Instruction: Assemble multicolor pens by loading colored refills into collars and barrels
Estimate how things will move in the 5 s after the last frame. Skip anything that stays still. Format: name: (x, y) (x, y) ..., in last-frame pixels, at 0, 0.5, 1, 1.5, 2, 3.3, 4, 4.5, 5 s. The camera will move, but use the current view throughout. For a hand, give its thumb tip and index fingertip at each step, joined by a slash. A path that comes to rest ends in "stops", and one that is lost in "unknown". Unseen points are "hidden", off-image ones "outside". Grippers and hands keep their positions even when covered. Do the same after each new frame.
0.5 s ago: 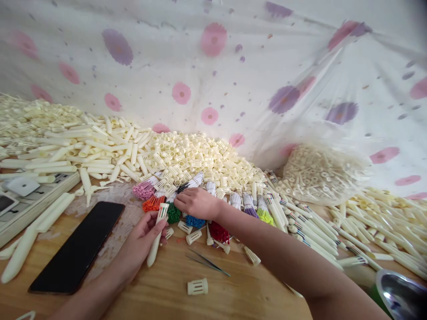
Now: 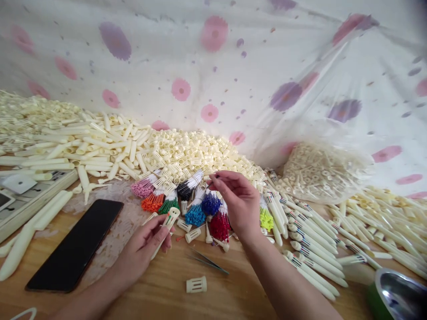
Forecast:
cream pen barrel with slotted collar: (164, 231) (171, 237) (171, 237) (172, 242) (173, 244) (163, 239) (173, 238) (178, 240) (177, 241)
black-tipped pen refill: (200, 189) (195, 209) (191, 217) (185, 228) (185, 234) hidden hidden hidden hidden
left hand: (173, 225)/(174, 228) (179, 239)/(181, 226) (178, 239)/(181, 226) (178, 242)/(183, 228) (181, 246)/(186, 234) (173, 224)/(176, 226) (181, 223)/(184, 225) (183, 234)/(188, 232) (183, 235)/(188, 234)
right hand: (213, 183)/(214, 177) (203, 205)/(205, 198) (186, 217)/(189, 220) (189, 223)/(191, 232) (190, 230)/(189, 238) (194, 214)/(195, 216) (206, 215)/(198, 210) (224, 195)/(224, 191) (206, 201)/(203, 198)

